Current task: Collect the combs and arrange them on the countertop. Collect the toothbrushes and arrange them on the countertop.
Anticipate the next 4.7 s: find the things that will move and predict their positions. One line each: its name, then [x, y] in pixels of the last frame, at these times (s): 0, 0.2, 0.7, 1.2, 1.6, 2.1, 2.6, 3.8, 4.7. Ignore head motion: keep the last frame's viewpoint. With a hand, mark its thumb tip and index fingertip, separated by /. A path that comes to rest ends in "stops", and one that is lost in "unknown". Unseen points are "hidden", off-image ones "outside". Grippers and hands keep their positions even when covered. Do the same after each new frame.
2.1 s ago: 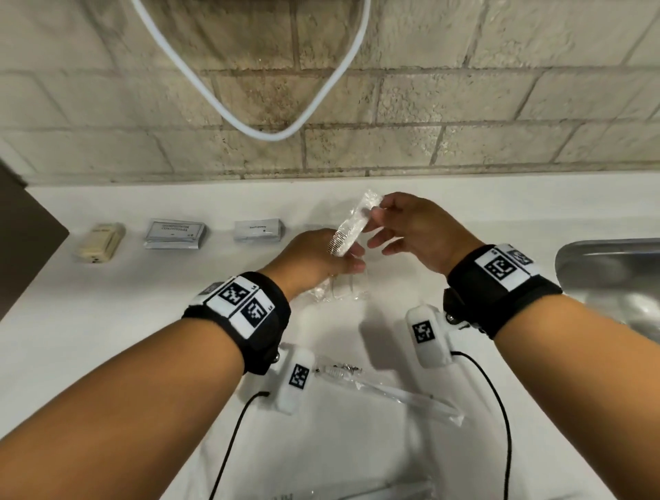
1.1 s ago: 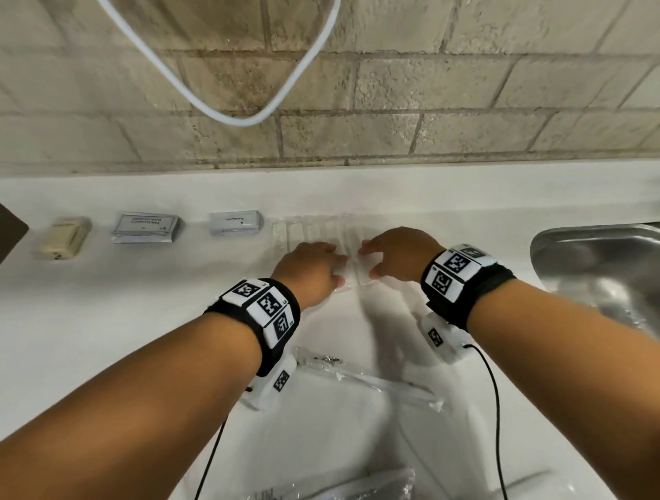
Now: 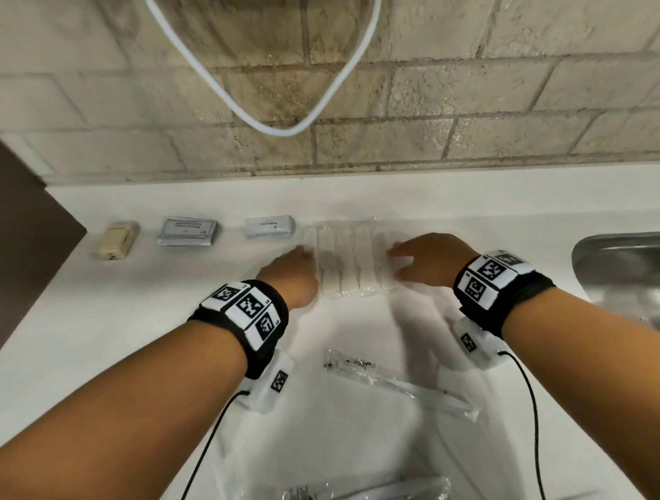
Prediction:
wrapped white toothbrush: hidden hidden hidden outside outside outside outside outside [583, 400]
wrapped white toothbrush: [402, 386] [402, 386] [402, 386] [402, 386] [379, 384] [340, 472] [441, 423] hidden hidden
wrapped white toothbrush: [366, 490] [366, 490] [366, 490] [366, 490] [366, 490] [337, 486] [429, 432] hidden hidden
wrapped white toothbrush: hidden hidden hidden outside outside outside outside [511, 491] outside
wrapped white toothbrush: hidden hidden hidden [231, 486] [219, 467] outside outside [496, 472] outside
left hand: [304, 276]/[306, 267] [303, 280]/[308, 267] [314, 278]/[308, 252] [259, 373]/[259, 346] [230, 466]/[187, 425] outside outside [523, 433]/[534, 438] outside/[544, 481]
right hand: [394, 269]/[386, 244] [396, 273]/[387, 247] [398, 275]/[389, 246] [396, 304]/[404, 264] [412, 420]/[407, 403] outside/[378, 492] [470, 491]/[465, 467] [647, 455]/[625, 492] [625, 273]/[638, 289]

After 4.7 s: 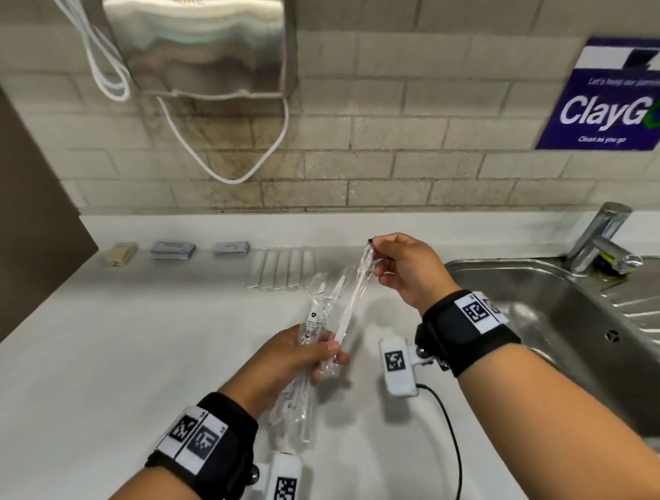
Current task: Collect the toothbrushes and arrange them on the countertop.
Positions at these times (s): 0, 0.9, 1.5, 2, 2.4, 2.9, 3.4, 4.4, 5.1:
wrapped white toothbrush: [353, 299] [338, 290] [325, 267] [333, 262] stops
wrapped white toothbrush: hidden hidden hidden hidden hidden [324, 297] [361, 265] [350, 259] [350, 259]
wrapped white toothbrush: hidden hidden hidden hidden hidden hidden hidden [320, 270] [339, 274]
wrapped white toothbrush: [307, 361] [300, 326] [292, 318] [303, 323] [299, 314] [285, 275] [298, 279] [305, 273] [314, 275]
wrapped white toothbrush: [302, 366] [294, 324] [285, 318] [296, 321] [293, 314] [279, 274] [294, 279] [301, 271] [308, 274]
left hand: [340, 348]/[334, 340] [318, 291]/[314, 297] [300, 290]/[299, 288] [307, 301]/[309, 297] [306, 295]/[309, 295] [302, 255]/[301, 256] [308, 255]/[310, 261] [322, 258]/[325, 260] [331, 258]/[332, 257]
right hand: [375, 242]/[375, 246] [337, 288]/[339, 287] [321, 300]/[317, 278] [336, 287]/[331, 265] [333, 263]/[331, 255] [326, 320]/[332, 315] [361, 275]/[370, 285] [319, 295]/[329, 291] [341, 283]/[346, 285]

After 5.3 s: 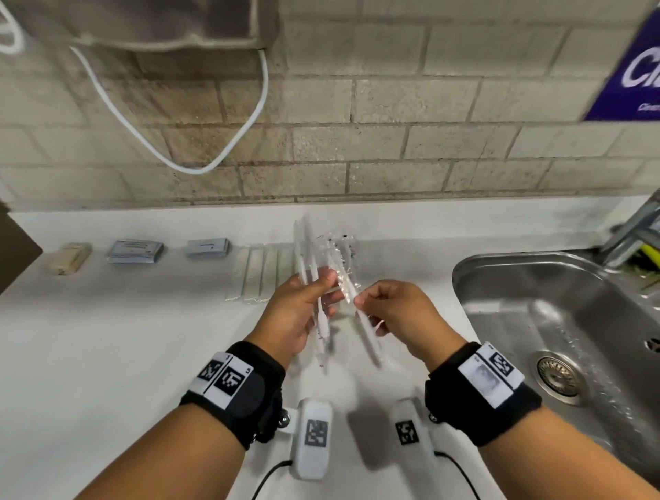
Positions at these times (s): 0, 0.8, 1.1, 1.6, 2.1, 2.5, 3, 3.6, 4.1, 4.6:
wrapped white toothbrush: [354, 299] [370, 267] stops
wrapped white toothbrush: [315, 289] [314, 296] [322, 297] [351, 285] [335, 310] [345, 308] [400, 274] [384, 274] stops
wrapped white toothbrush: [307, 291] [306, 308] [310, 306] [326, 330] [315, 317] [325, 308] [335, 316] [325, 312] [344, 322] [335, 300]
left hand: [335, 272]/[335, 271] [318, 283]/[322, 277] [322, 280]/[330, 275] [339, 293]/[359, 299] [336, 290]/[341, 288] [342, 290]/[355, 289] [332, 282]/[344, 282] [326, 280]/[344, 281] [358, 291]/[370, 296] [339, 292]/[341, 291]
right hand: [356, 302]/[361, 309] [378, 271]/[379, 271] [380, 260]/[389, 268] [356, 255]/[359, 259] [353, 331]/[337, 332] [342, 309]/[352, 306] [407, 267]/[401, 262] [383, 269]/[390, 266] [350, 256]/[351, 257] [355, 361]/[357, 355]

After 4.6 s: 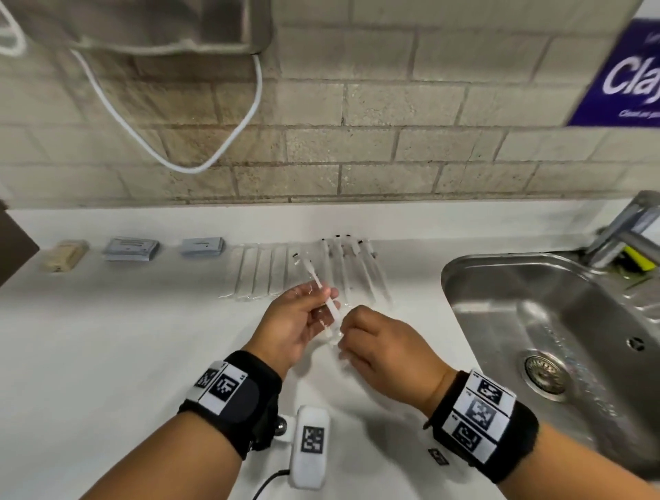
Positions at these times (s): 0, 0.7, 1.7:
wrapped white toothbrush: [324, 296] [400, 273] [383, 262]
left hand: [329, 289]/[330, 287] [336, 295]/[328, 272] [352, 310]/[339, 278]
right hand: [342, 355]/[344, 349] [410, 277]/[405, 276] [372, 273]/[377, 279]

